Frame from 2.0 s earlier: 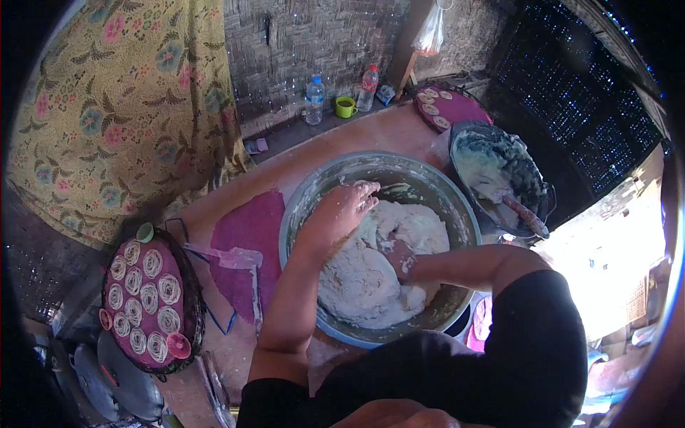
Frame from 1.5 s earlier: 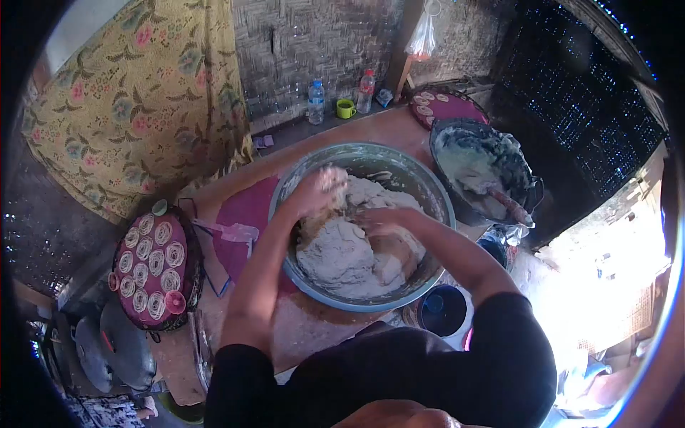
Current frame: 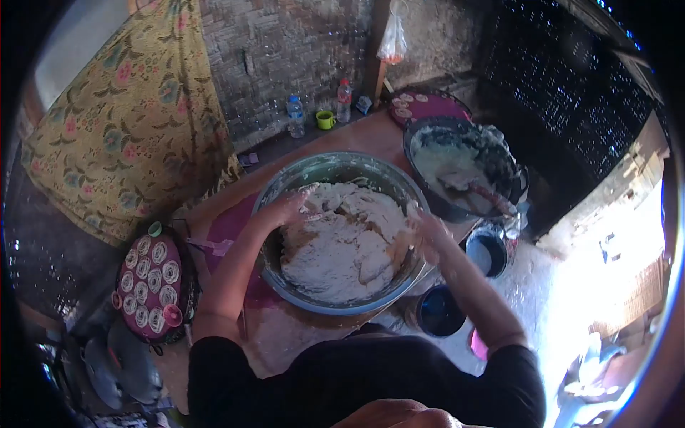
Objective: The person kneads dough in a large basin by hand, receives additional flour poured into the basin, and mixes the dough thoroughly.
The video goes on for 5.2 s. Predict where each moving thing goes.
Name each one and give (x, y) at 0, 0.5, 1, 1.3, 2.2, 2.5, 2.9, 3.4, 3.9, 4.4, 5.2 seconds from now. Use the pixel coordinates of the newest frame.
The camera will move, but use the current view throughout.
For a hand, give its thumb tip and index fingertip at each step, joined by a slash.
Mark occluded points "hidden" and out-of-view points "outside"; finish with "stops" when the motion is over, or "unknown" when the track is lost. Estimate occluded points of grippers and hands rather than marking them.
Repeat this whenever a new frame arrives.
large round metal basin: (342, 232) (341, 222) (338, 207) (339, 214) (335, 202) (339, 205) (339, 209) (336, 207) (334, 203) (319, 184) (330, 187)
large floury mass of dough: (346, 242) (340, 229) (340, 226) (344, 228) (337, 212) (340, 219) (336, 219) (336, 217) (341, 216) (337, 205) (317, 201)
left hand: (319, 218)/(320, 184) (328, 194)/(332, 169) (320, 179)/(307, 160) (313, 182)/(302, 163) (315, 165)/(309, 150) (316, 160)/(310, 150) (312, 182)/(313, 179) (308, 171)/(304, 158) (316, 152)/(312, 139) (306, 139)/(302, 125) (292, 153)/(288, 144)
right hand: (417, 207)/(401, 212) (350, 180)/(346, 188) (318, 200)/(319, 197) (358, 253)/(358, 242) (326, 173)/(325, 182) (324, 224)/(333, 221) (337, 262)/(336, 245) (330, 228)/(330, 225) (394, 186)/(383, 193) (329, 161)/(322, 166) (362, 210)/(362, 182)

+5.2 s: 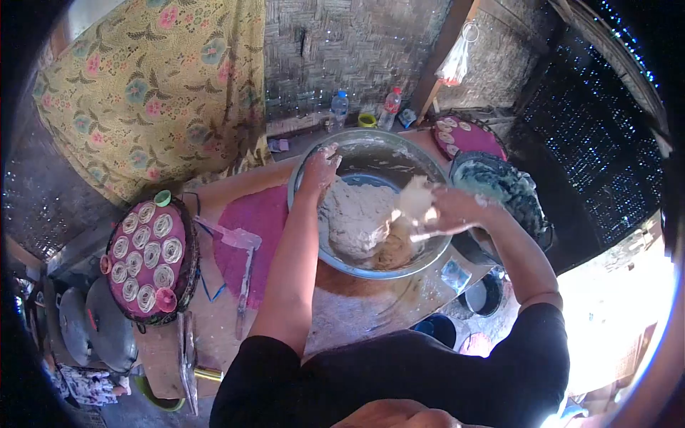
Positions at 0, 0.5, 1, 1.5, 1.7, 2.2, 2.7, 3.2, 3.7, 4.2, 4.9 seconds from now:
large round metal basin: (370, 203) (371, 202) (370, 203) (368, 197) (369, 199) (369, 201) (372, 204) (372, 203) (381, 203) (363, 204) (384, 203)
large floury mass of dough: (366, 223) (373, 219) (371, 220) (366, 212) (365, 211) (370, 217) (367, 213) (371, 215) (389, 213) (373, 216) (393, 213)
left hand: (339, 156)/(336, 146) (344, 160)/(341, 147) (343, 161)/(341, 146) (337, 157)/(335, 141) (338, 166)/(337, 150) (349, 172)/(348, 155) (357, 182)/(357, 168) (380, 194)/(366, 170) (422, 248)/(415, 230) (394, 184)/(392, 176) (377, 254)/(388, 242)
right hand: (416, 247)/(416, 214) (363, 237)/(359, 208) (380, 236)/(380, 211) (334, 195)/(333, 178) (354, 183)/(353, 177) (391, 244)/(391, 225) (366, 216)/(370, 197) (490, 178)/(468, 160) (488, 131)/(452, 132) (467, 121)/(433, 114) (446, 131)/(414, 135)

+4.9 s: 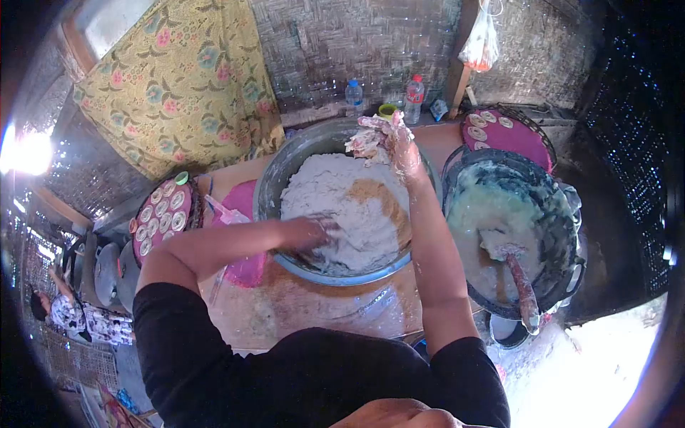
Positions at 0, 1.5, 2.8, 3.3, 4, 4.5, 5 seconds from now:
left hand: (324, 255)/(342, 245) (331, 142)/(333, 132) (303, 127)/(333, 124) (264, 124)/(293, 107) (271, 129)/(322, 115) (331, 157)/(318, 115) (297, 128)/(313, 126)
right hand: (400, 115)/(365, 123) (396, 116)/(356, 121) (348, 152)/(345, 134) (322, 181)/(317, 169) (357, 139)/(334, 146) (385, 129)/(345, 131) (399, 129)/(354, 129)

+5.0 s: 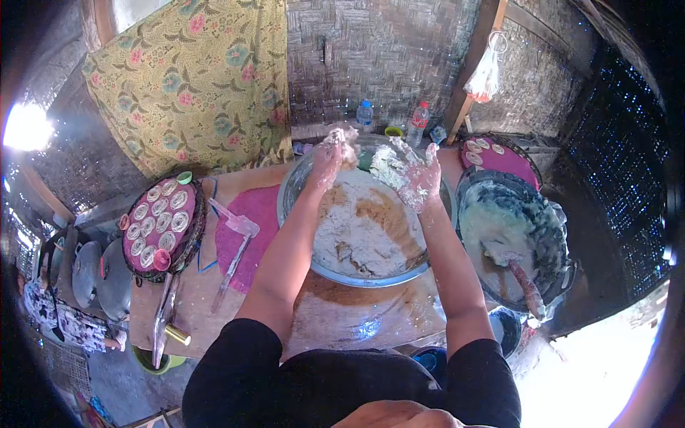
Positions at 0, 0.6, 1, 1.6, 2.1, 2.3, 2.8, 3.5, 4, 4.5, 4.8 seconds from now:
left hand: (340, 135)/(350, 135) (353, 140)/(362, 132) (333, 134)/(356, 134) (348, 149)/(376, 160) (358, 171)/(363, 168) (366, 176)/(369, 163) (371, 167)/(371, 152) (364, 161)/(364, 150) (348, 163)/(348, 158) (351, 208)/(351, 198) (358, 194)/(357, 183)
right hand: (436, 145)/(396, 141) (434, 146)/(400, 144) (431, 147)/(406, 147) (413, 151)/(384, 165) (405, 156)/(385, 158) (402, 155)/(387, 153) (423, 147)/(391, 150) (429, 149)/(400, 148) (402, 157)/(392, 154) (374, 198)/(377, 190) (373, 197)/(374, 189)

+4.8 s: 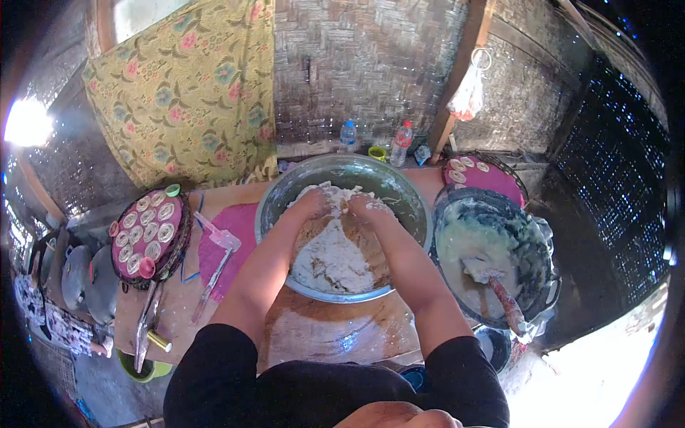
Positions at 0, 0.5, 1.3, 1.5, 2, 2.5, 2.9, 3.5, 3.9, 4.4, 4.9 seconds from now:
left hand: (335, 212)/(335, 201) (332, 228)/(333, 204) (329, 229)/(332, 210) (330, 228)/(335, 205) (327, 226)/(331, 212) (321, 224)/(324, 210) (322, 224)/(327, 210) (326, 227)/(327, 213) (328, 224)/(328, 211) (330, 227)/(333, 209) (329, 221)/(329, 204)
right hand: (349, 215)/(351, 207) (351, 218)/(352, 212) (354, 221)/(351, 214) (352, 217)/(352, 210) (357, 214)/(355, 210) (371, 213)/(365, 212) (381, 207)/(373, 208) (349, 219)/(355, 217) (353, 224)/(360, 217) (355, 226)/(361, 220) (356, 210)/(362, 206)

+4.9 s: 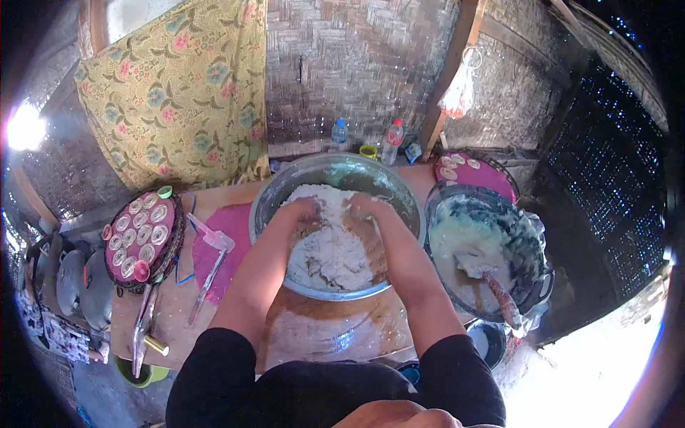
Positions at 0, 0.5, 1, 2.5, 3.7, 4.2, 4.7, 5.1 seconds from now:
left hand: (323, 219)/(322, 203) (339, 186)/(331, 179) (325, 180)/(316, 176) (340, 196)/(339, 193) (302, 158)/(329, 163) (338, 201)/(334, 201) (341, 196)/(334, 191) (323, 191)/(321, 182)
right hand: (349, 208)/(355, 204) (386, 149)/(349, 158) (380, 147)/(341, 157) (384, 151)/(345, 156) (393, 148)/(355, 150) (393, 147)/(356, 148) (375, 150)/(333, 160) (379, 148)/(341, 154)

